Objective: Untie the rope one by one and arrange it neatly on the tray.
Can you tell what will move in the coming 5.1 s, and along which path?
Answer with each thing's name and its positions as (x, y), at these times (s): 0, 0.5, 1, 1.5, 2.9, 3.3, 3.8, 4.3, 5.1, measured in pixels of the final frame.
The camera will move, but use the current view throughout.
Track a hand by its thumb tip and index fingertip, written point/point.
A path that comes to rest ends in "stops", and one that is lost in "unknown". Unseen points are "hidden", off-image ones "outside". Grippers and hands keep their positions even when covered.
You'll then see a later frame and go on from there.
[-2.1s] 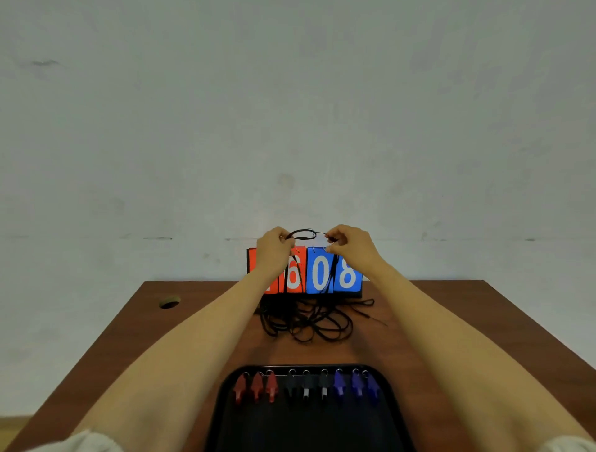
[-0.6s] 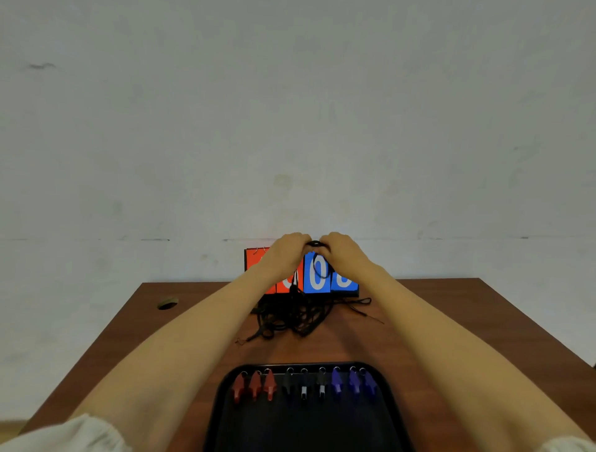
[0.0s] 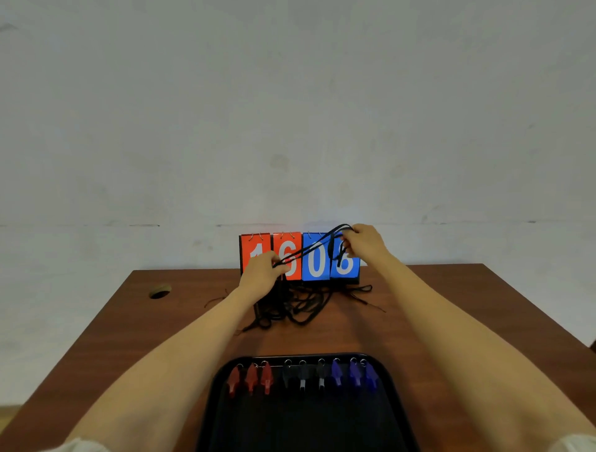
black lanyard cord: (321, 239) (320, 235) (332, 236) (320, 269) (340, 222) (357, 249) (327, 250) (311, 273) (307, 395)
left hand: (289, 265)/(280, 265) (278, 259)/(282, 261) (264, 266)/(263, 271) (266, 223)/(270, 222) (287, 268)/(287, 272) (302, 276)/(288, 247) (314, 258)/(313, 263) (251, 278)/(250, 288) (229, 401)/(228, 400)
right hand: (347, 233)/(343, 243) (344, 230)/(338, 237) (357, 228)/(349, 231) (353, 273)/(350, 279) (375, 206)/(360, 206) (364, 240)/(359, 247) (339, 252)/(344, 243) (372, 271)/(370, 264) (388, 397)/(389, 406)

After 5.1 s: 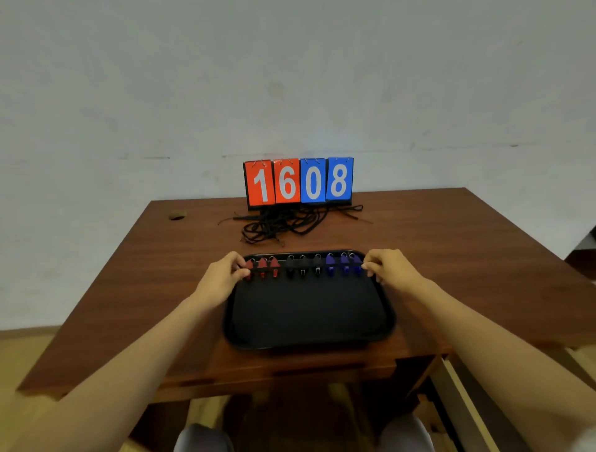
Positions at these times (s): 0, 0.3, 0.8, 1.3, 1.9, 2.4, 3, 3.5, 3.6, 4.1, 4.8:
black lanyard cord: (305, 267) (309, 286) (309, 310) (312, 311) (303, 311) stops
black lanyard cord: hidden hidden hidden hidden hidden hidden (271, 232) (288, 171) (289, 168) (307, 131) (313, 141)
left hand: (247, 269)/(246, 269) (238, 285)/(244, 287) (238, 302)/(241, 302) (248, 306)/(249, 304) (275, 296)/(274, 288) (268, 236)/(270, 233) (255, 236)/(258, 235) (277, 218)/(269, 206) (293, 189)/(280, 170) (282, 168)/(282, 174) (259, 141)/(262, 144)
right hand: (367, 266)/(368, 271) (377, 277)/(371, 279) (383, 294)/(385, 303) (382, 298)/(379, 293) (349, 295)/(347, 283) (288, 233)/(288, 228) (282, 230)/(285, 231) (299, 158)/(296, 158) (299, 154)/(294, 156) (345, 98)/(339, 99) (373, 134)/(365, 137)

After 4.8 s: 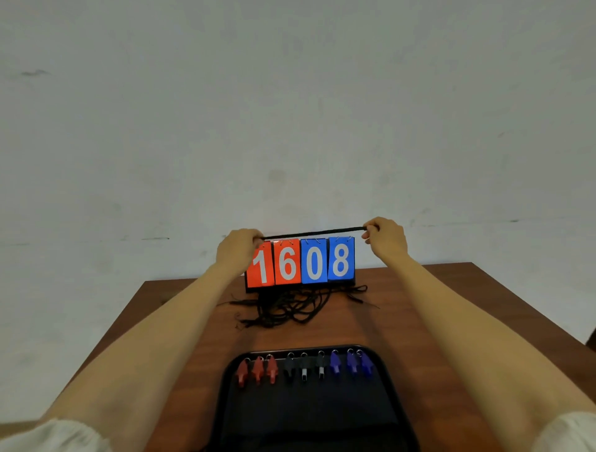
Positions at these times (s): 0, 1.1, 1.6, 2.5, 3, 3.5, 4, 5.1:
black lanyard cord: (313, 233) (314, 404) (313, 420) (308, 422) stops
left hand: (258, 235)/(261, 236) (231, 399)/(238, 403) (228, 412)/(234, 412) (224, 437)/(236, 424) (228, 444)/(236, 416) (301, 363)/(299, 338) (294, 308)/(294, 298) (291, 298)/(296, 299)
right hand: (374, 226)/(365, 228) (407, 398)/(408, 406) (399, 410)/(400, 416) (393, 421)/(385, 417) (390, 425)/(379, 408) (340, 352)/(336, 330) (332, 303)/(326, 291) (298, 312)/(296, 288)

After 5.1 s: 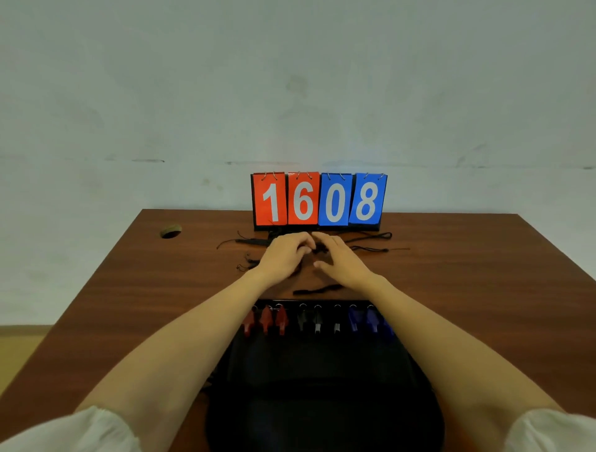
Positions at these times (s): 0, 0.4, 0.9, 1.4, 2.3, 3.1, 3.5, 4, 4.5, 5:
black lanyard cord: hidden hidden hidden hidden hidden (329, 204) (327, 199) (317, 204) (351, 218) (348, 175)
tangled bundle of black cords: (293, 250) (285, 249) (297, 252) (296, 250) (302, 249) (288, 240) (288, 235) (289, 236) (290, 255) (289, 258)
left hand: (308, 245)/(314, 247) (263, 205)/(268, 206) (324, 199)/(325, 192) (315, 167)/(326, 177) (319, 244)/(300, 235) (267, 192)/(276, 192) (269, 174)/(279, 174) (277, 175)/(289, 177) (289, 237)/(283, 225) (354, 183)/(347, 166)
right hand: (315, 262)/(314, 234) (346, 213)/(342, 215) (335, 137)/(321, 145) (327, 249)/(319, 219) (319, 208)/(312, 213) (363, 212)/(360, 224) (352, 208)/(355, 188) (307, 202)/(307, 202) (367, 179)/(360, 183) (360, 133)/(348, 132)

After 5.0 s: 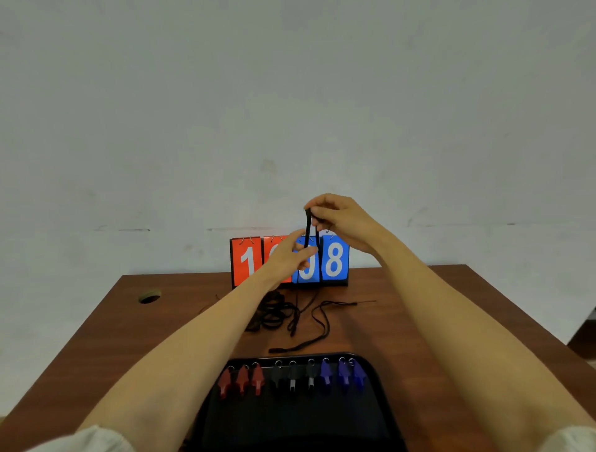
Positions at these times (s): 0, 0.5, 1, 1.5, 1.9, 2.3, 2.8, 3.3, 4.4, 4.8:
black lanyard cord: (309, 240) (332, 245) (318, 265) (300, 348) (295, 406) (297, 444) outside outside hidden hidden
left hand: (315, 246)/(310, 232) (326, 228)/(339, 239) (276, 262)/(278, 276) (224, 338)/(232, 333) (203, 407)/(198, 414) (198, 444)/(197, 450) outside outside (307, 361)/(304, 343) (325, 327)/(315, 323)
right hand: (315, 210)/(305, 209) (329, 194)/(315, 193) (364, 261)/(357, 263) (373, 345)/(369, 347) (386, 399)/(386, 405) (400, 427)/(401, 439) (400, 450)/outside outside/(403, 450) (342, 345)/(337, 330) (360, 317)/(348, 301)

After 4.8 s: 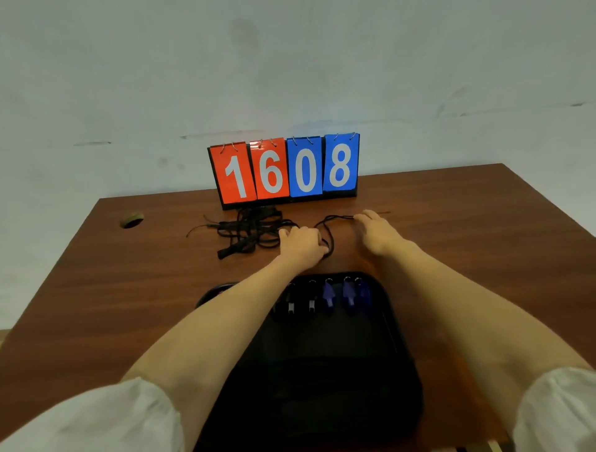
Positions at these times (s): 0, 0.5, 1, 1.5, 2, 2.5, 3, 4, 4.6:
black lanyard cord: (329, 235) (327, 240) (321, 231) (296, 258) (300, 342) (303, 376) (303, 383) (301, 370) (292, 370)
left hand: (328, 246)/(317, 241) (320, 249)/(318, 249) (271, 229)/(275, 232) (198, 275)/(199, 287) (199, 353)/(196, 362) (195, 378)/(197, 383) (188, 402)/(189, 415) (226, 414)/(228, 366) (254, 295)/(255, 275)
right hand: (370, 232)/(356, 214) (375, 229)/(369, 223) (409, 248)/(393, 230) (399, 253)/(390, 233) (415, 324)/(411, 331) (417, 360)/(414, 372) (420, 388)/(419, 393) (385, 390)/(373, 353) (303, 284)/(297, 263)

